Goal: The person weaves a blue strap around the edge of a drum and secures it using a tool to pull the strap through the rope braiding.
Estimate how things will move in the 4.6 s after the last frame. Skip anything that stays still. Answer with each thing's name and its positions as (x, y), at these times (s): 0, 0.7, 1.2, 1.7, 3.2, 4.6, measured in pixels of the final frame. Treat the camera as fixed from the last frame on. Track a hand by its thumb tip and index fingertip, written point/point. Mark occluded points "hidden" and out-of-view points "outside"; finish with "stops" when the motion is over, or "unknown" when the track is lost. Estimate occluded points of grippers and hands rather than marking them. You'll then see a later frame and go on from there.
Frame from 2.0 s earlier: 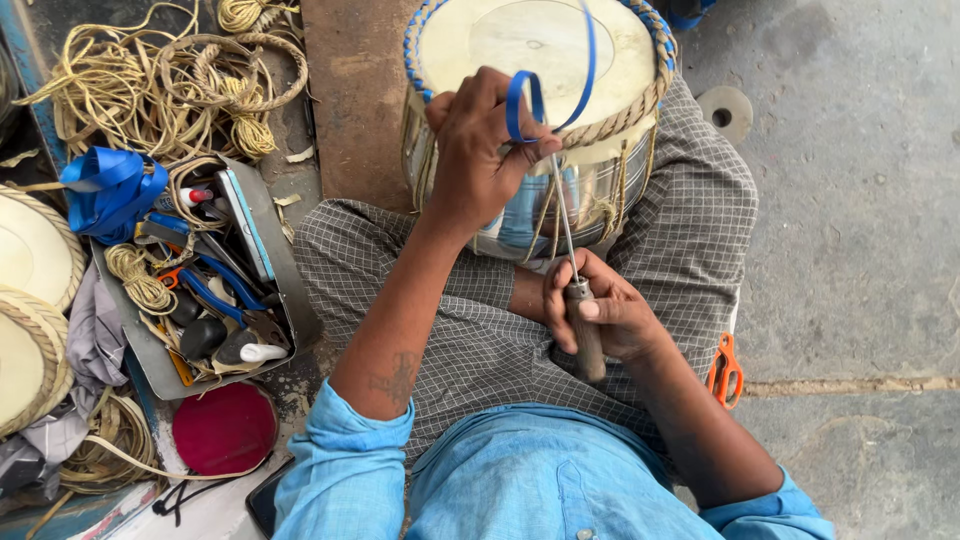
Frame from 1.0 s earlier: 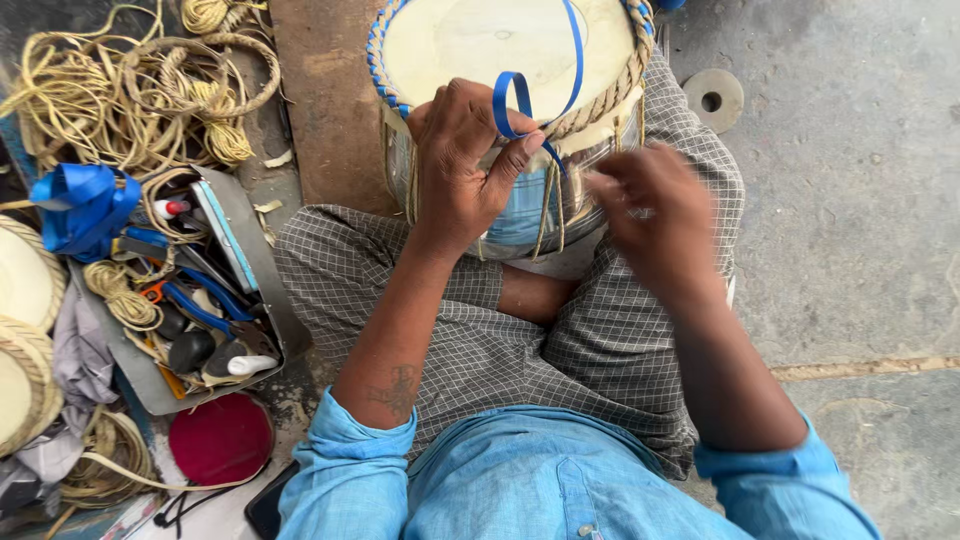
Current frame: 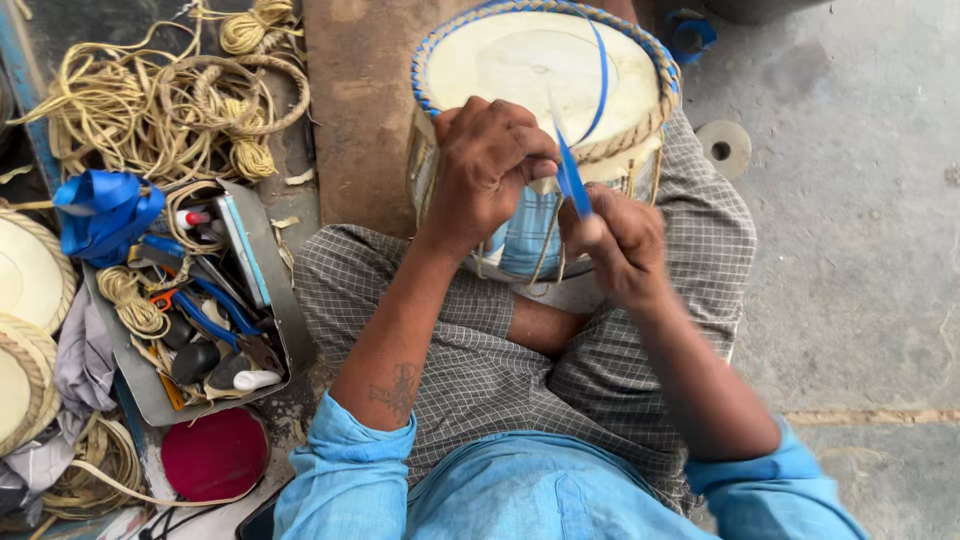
drum with braided rim: (543, 127) (539, 118) (530, 119) (523, 112) (533, 108) (546, 144)
blue strap: (571, 168) (565, 175) (556, 163) (547, 155) (572, 182) (569, 167)
wooden-handled awl: hidden hidden (776, 316) (638, 267) (594, 284) (585, 314)
left hand: (560, 162)/(556, 154) (564, 127)/(537, 93) (570, 138)/(529, 74) (574, 132)/(525, 74) (589, 135)/(557, 120) (591, 238)/(570, 207)
right hand: (566, 221)/(554, 229) (703, 347)/(704, 354) (761, 340)/(774, 294) (639, 312)/(659, 255) (614, 325)/(607, 264) (591, 223)/(597, 207)

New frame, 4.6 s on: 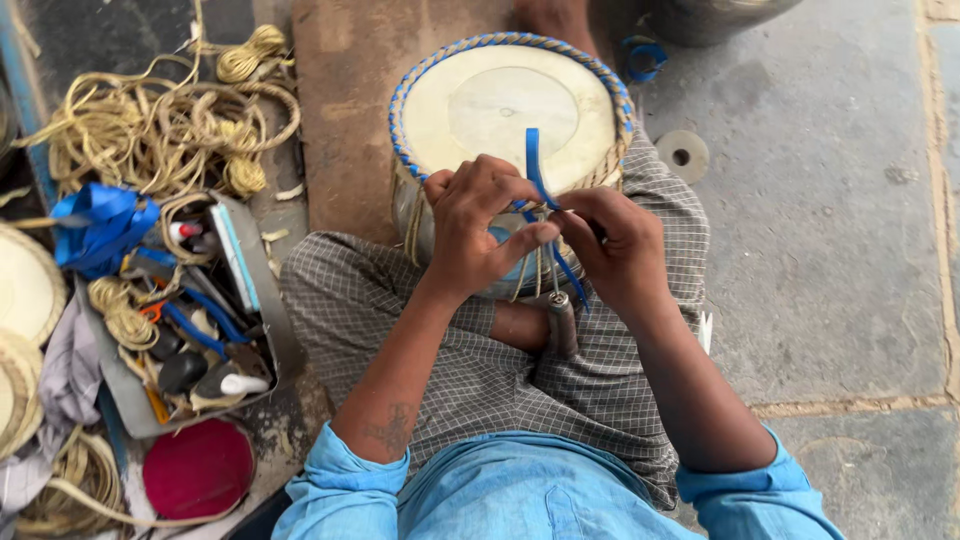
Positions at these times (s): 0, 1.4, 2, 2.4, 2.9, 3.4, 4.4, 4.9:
drum with braided rim: (513, 147) (505, 148) (507, 142) (503, 147) (508, 142) (507, 147) (508, 146) (503, 174)
blue strap: (535, 168) (509, 152) (518, 168) (512, 176) (524, 166) (548, 230) (540, 253) (529, 322)
wooden-handled awl: (559, 303) (549, 303) (602, 343) (705, 346) hidden hidden hidden hidden
left hand: (560, 232)/(539, 204) (524, 200)/(518, 193) (526, 158)/(509, 157) (523, 153)/(501, 172) (545, 187)/(523, 185) (538, 191)/(531, 161) (524, 228)/(515, 192) (512, 292)/(514, 283)
right hand: (561, 220)/(564, 204) (564, 302)/(564, 285) (601, 377)/(605, 325) (703, 348)/(710, 312) (535, 208)/(551, 204) (568, 309)/(572, 292) (750, 281)/(703, 295) (674, 351)/(680, 345)

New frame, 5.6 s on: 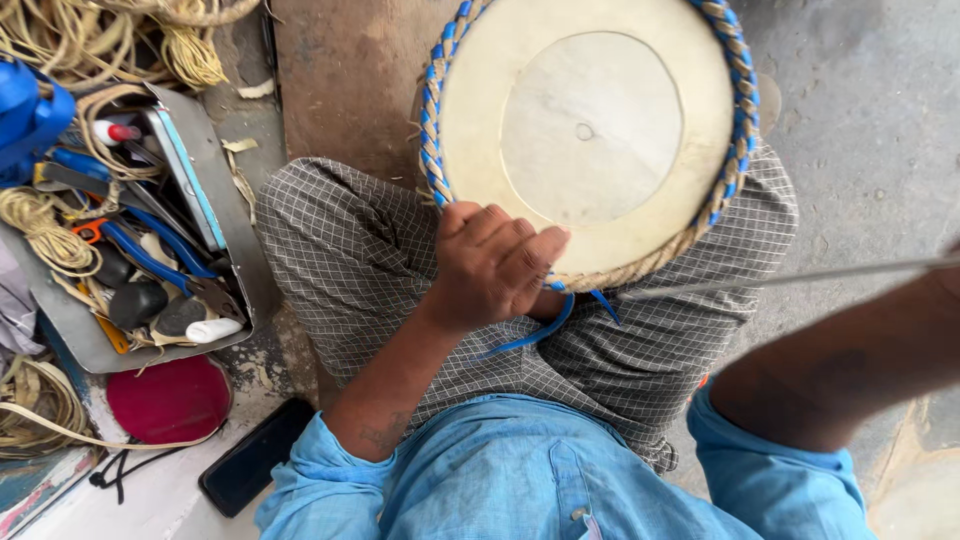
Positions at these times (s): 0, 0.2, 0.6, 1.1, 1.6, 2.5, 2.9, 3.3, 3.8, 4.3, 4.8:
drum with braided rim: (588, 135) (595, 138) (594, 131) (610, 142) (605, 132) (606, 133) (606, 133) (606, 133) (589, 125) stops
blue strap: (555, 322) (544, 303) (549, 261) (554, 321) (568, 324) (554, 298) (540, 314) (543, 313) (559, 315) (559, 307) (572, 321)
wooden-handled awl: (855, 272) (863, 199) (796, 197) (740, 181) (681, 113) (639, 114) (639, 114) (639, 114) (657, 156) (627, 92) (655, 93)
left hand: (552, 248)/(563, 229) (559, 245)/(572, 224) (543, 213)/(562, 186) (563, 226)/(580, 206) (561, 297)/(537, 303) (553, 332)/(541, 327) (530, 317)/(544, 321) (505, 295)/(521, 290) (557, 201)/(559, 186) (572, 208)/(575, 198) (575, 212)/(575, 203)
right hand: (892, 205)/(891, 201) (897, 137)/(887, 134) (860, 144)/(838, 137) outside/(944, 65) outside/(713, 16) (530, 348)/(530, 334) (563, 355)/(557, 343) (606, 311)/(608, 306) (717, 53)/(716, 16) (591, 62)/outside outside

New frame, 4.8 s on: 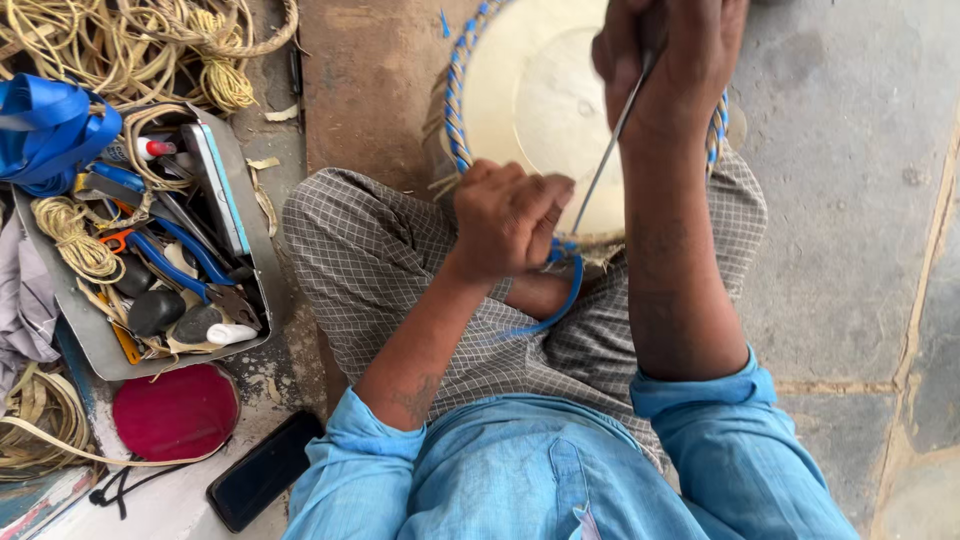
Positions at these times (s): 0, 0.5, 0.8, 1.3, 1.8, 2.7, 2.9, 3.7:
blue strap: (567, 297) (558, 299) (515, 285) (536, 294) (532, 294) (548, 261) (592, 236) (607, 216)
wooden-handled awl: (639, 83) (876, 192) hidden hidden hidden hidden hidden hidden
left hand: (568, 192)/(567, 186) (572, 208)/(569, 203) (457, 243)/(462, 239) (534, 274)/(532, 264) (549, 264)/(548, 262) (528, 247)/(532, 223) (540, 255)/(544, 227) (554, 268)/(549, 250)
right hand: outside (946, 95)/(896, 126) (708, 269)/(715, 263) (772, 205)/(788, 180) (587, 232)/(580, 214) (583, 250)/(590, 215) (648, 169)/(637, 172) (670, 182)/(655, 195)

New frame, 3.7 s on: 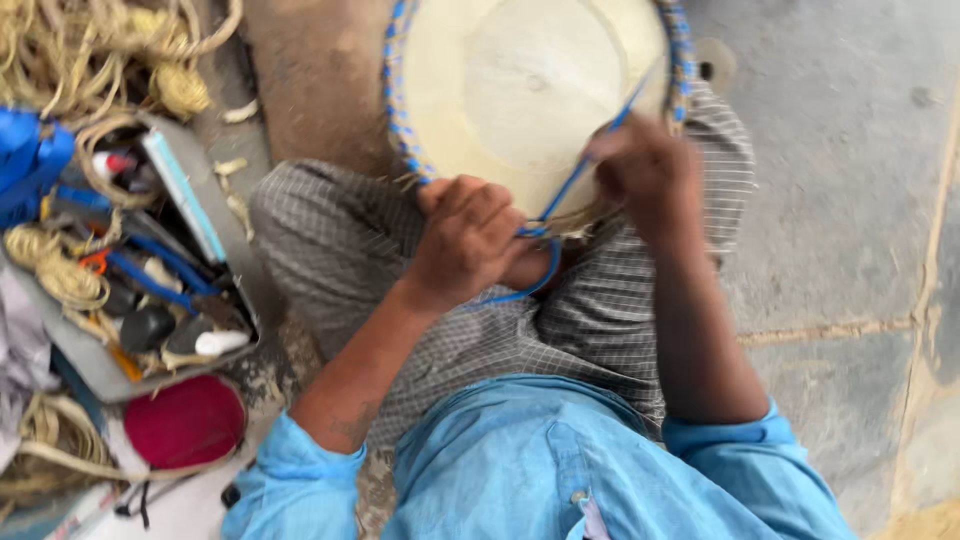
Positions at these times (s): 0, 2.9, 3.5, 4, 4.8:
drum with braided rim: (537, 93) (544, 91) (546, 71) stops
blue strap: (573, 180) (514, 237) (501, 253) (504, 265) (500, 251)
wooden-handled awl: hidden (580, 72) (555, 41) stops
left hand: (524, 239)/(515, 222) (506, 165)/(506, 142) (507, 299)/(503, 293) (527, 293)/(535, 262) (442, 189)/(437, 184)
right hand: (634, 137)/(622, 153) outside (558, 277)/(552, 267) (539, 304)/(537, 289) (594, 24)/outside

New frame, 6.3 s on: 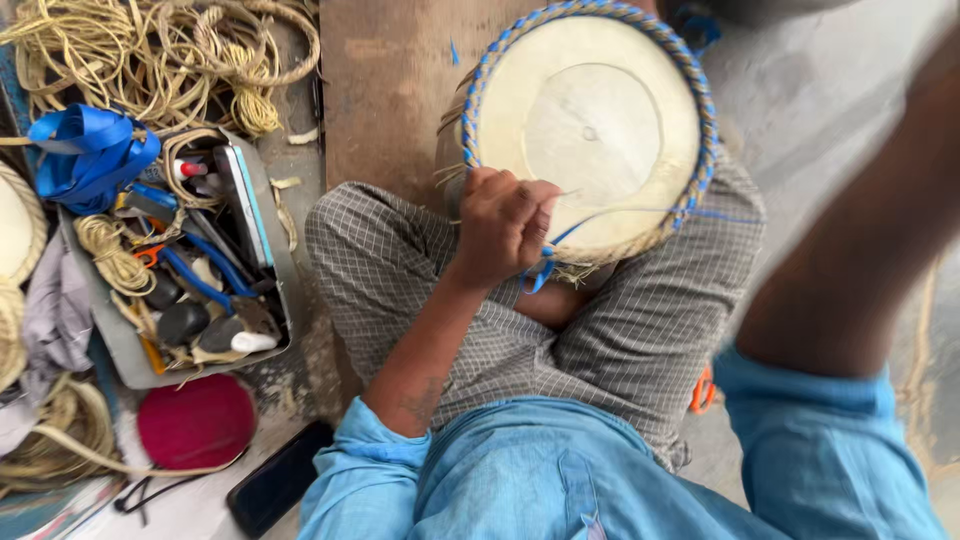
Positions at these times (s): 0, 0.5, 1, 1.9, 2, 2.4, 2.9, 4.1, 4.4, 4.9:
blue strap: (545, 267) (539, 291) (538, 289) (532, 310) (520, 313) (528, 306) (526, 289) (524, 297) (527, 297) (530, 288)
left hand: (554, 199)/(558, 186) (537, 301)/(541, 297) (543, 274)/(547, 268) (543, 250)/(527, 251) (541, 253)/(527, 253) (541, 284)/(541, 282) (515, 286)/(528, 286) (528, 291)/(534, 280) (539, 279)/(536, 276) (545, 262)/(536, 263)
right hand: (899, 80)/(904, 65) (714, 291)/(715, 279) (769, 224)/(780, 210) (579, 239)/(585, 226) (597, 245)/(601, 236) (509, 355)/(516, 358) (555, 313)/(557, 296) (551, 319)/(558, 295) (589, 274)/(596, 265) (562, 246)/(569, 235)

